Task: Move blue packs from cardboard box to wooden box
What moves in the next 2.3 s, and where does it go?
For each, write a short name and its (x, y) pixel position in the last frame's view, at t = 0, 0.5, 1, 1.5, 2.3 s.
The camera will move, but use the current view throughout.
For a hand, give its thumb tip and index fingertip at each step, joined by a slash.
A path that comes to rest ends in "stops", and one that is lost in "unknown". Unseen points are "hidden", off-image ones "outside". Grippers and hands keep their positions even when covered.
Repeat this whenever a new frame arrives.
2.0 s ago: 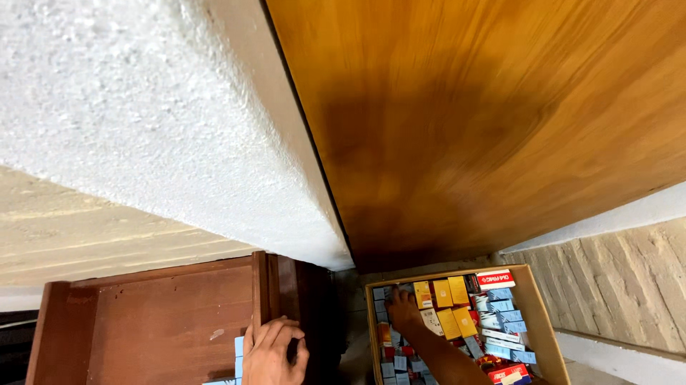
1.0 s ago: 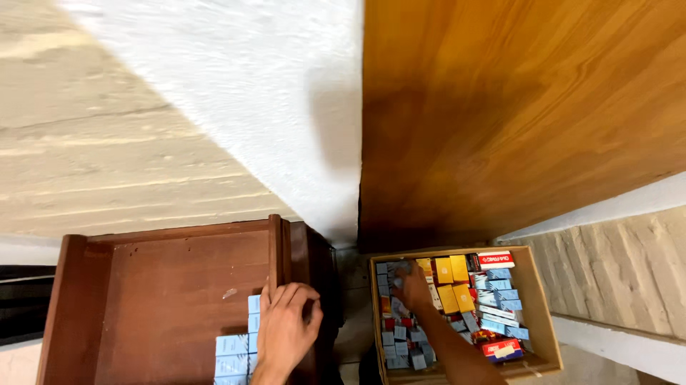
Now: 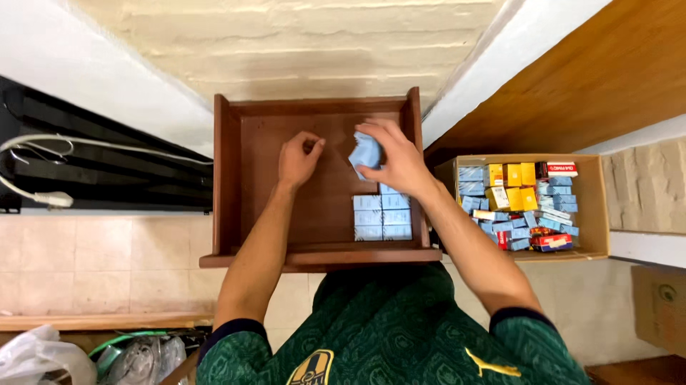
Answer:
bunch of light blue packs: (366, 155) (359, 175) (362, 180) (361, 180) (388, 171)
left hand: (323, 141)/(320, 140) (350, 175)/(348, 159) (350, 181)/(352, 168) (350, 189)/(349, 166) (384, 191)/(355, 161)
right hand: (358, 169)/(363, 124) (367, 195)/(355, 165) (366, 193)/(363, 170) (368, 190)/(365, 168) (390, 201)/(384, 170)

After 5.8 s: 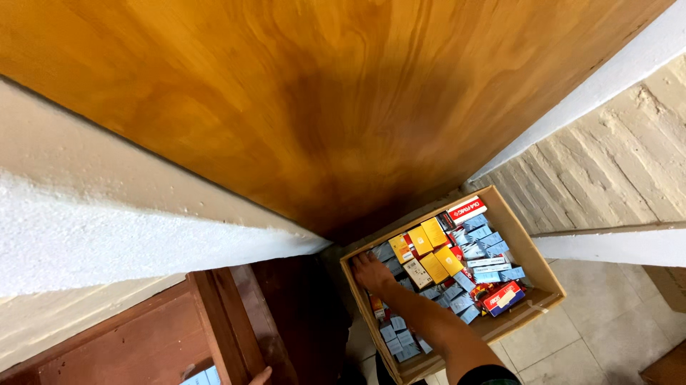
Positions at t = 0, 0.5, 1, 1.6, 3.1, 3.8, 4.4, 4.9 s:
light blue pack: hidden hidden (366, 267) (333, 344) (158, 372) (184, 360) (203, 336) (206, 351)
light blue pack: hidden hidden (363, 261) (319, 333) (173, 343) (189, 370) hidden hidden
right hand: (365, 275)/(359, 267) (372, 281)/(357, 269) (374, 288)/(359, 275) (342, 372)/(340, 334) (144, 379)/(126, 351) outside/(145, 375) outside/(143, 370) outside

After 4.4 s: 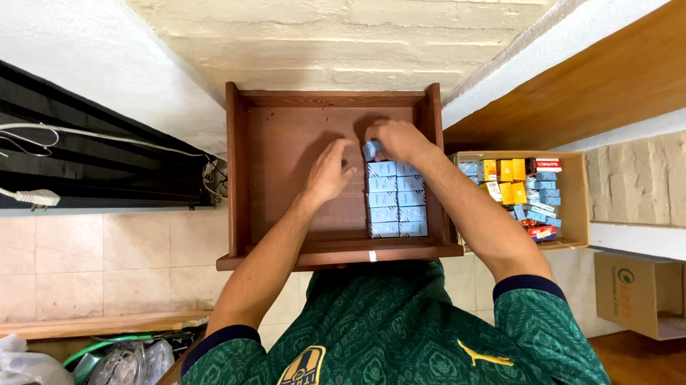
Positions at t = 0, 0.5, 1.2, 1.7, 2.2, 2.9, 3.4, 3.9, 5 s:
light blue pack: hidden hidden hidden (497, 205) (482, 192) (504, 187) (430, 180) (358, 231) (358, 230)
left hand: (355, 173)/(352, 143) (353, 195)/(367, 170) (372, 175)/(370, 151) (400, 166)/(380, 146) (416, 158)/(396, 135) (404, 146)/(385, 132) (375, 140)/(377, 130) (347, 190)/(348, 190) (475, 217)/(481, 192)
right hand: (373, 156)/(367, 140) (372, 163)/(362, 151) (552, 196)/(556, 196) (533, 228)/(534, 223) (465, 204)/(462, 191) (490, 201)/(506, 176) (439, 189)/(445, 156) (361, 230)/(349, 230) (489, 251)/(490, 242)

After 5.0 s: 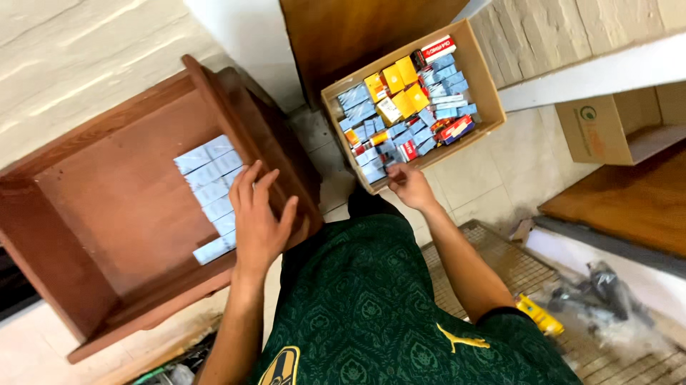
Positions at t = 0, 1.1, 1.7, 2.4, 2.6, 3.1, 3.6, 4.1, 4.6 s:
bunch of light blue packs: (371, 166) (368, 121) (157, 213) (180, 237) (170, 232) (164, 225) (188, 220) (191, 216) (192, 211)
left hand: (291, 200)/(275, 174) (318, 187)/(300, 159) (172, 236)/(116, 199) (170, 249)/(163, 228) (164, 231)/(161, 204) (176, 228)/(187, 212) (171, 245)/(181, 231) (180, 237)/(182, 218) (182, 227)/(182, 207)
right hand: (384, 189)/(382, 178) (370, 140)/(375, 103) (181, 222)/(135, 193) (196, 252)/(172, 214) (201, 251)/(163, 210) (149, 234)/(123, 191) (184, 214)/(157, 195) (193, 204)/(171, 191) (193, 205)/(174, 182)

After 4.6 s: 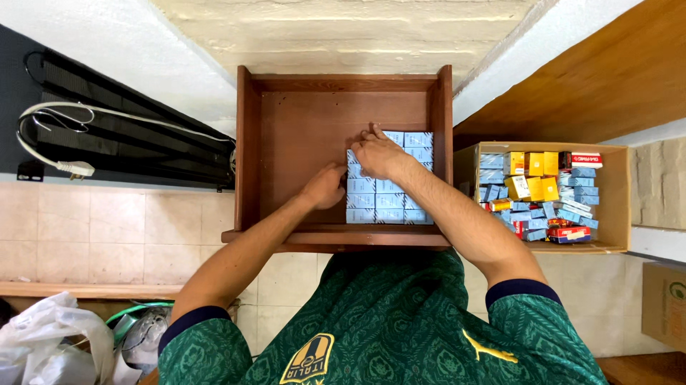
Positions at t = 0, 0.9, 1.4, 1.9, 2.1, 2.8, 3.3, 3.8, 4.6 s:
light blue pack: hidden hidden hidden hidden hidden hidden (510, 239) (510, 239) (519, 224)
left hand: (344, 186)/(348, 172) (349, 161)/(353, 140) (360, 152)/(369, 133) (357, 150)/(366, 143) (359, 150)/(367, 143) (448, 174)/(450, 165) (478, 189)/(485, 163) (475, 181)/(484, 157) (475, 181)/(486, 159)
right hand: (363, 174)/(359, 150) (470, 163)/(474, 150) (399, 142)/(390, 133) (373, 141)/(367, 137) (374, 142)/(368, 138) (585, 230)/(588, 228) (561, 235)/(560, 231) (502, 249)/(500, 243) (510, 231)/(514, 223)

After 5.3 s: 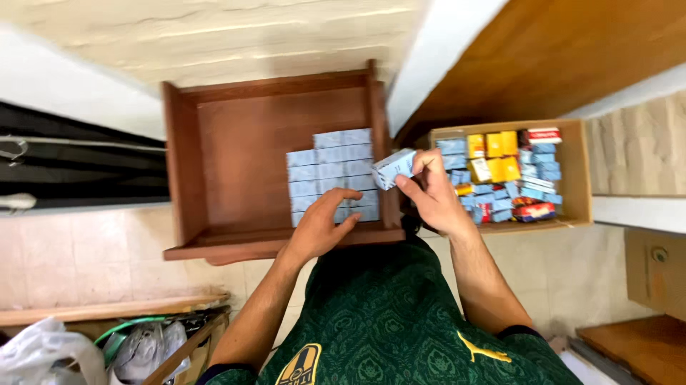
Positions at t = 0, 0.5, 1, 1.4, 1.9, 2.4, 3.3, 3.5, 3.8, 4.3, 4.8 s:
light blue pack: (394, 168) (273, 119) (293, 143) (295, 143) (297, 143) (294, 142) (300, 144) stops
left hand: (357, 217)/(359, 193) (256, 182)/(256, 165) (285, 152)/(288, 134) (283, 150)/(287, 138) (283, 145)/(286, 141) (283, 150)/(287, 145) (374, 163)/(383, 158) (416, 160)/(428, 151) (413, 170)/(415, 148) (410, 153)/(413, 134) (405, 151)/(410, 137)
right hand: (399, 178)/(415, 172) (282, 133)/(286, 96) (291, 150)/(285, 135) (298, 148)/(296, 139) (297, 148)/(294, 139) (298, 148)/(294, 135) (551, 217)/(556, 213) (597, 219)/(603, 215) (596, 215)/(599, 208) (554, 206)/(555, 201) (512, 231)/(515, 221)

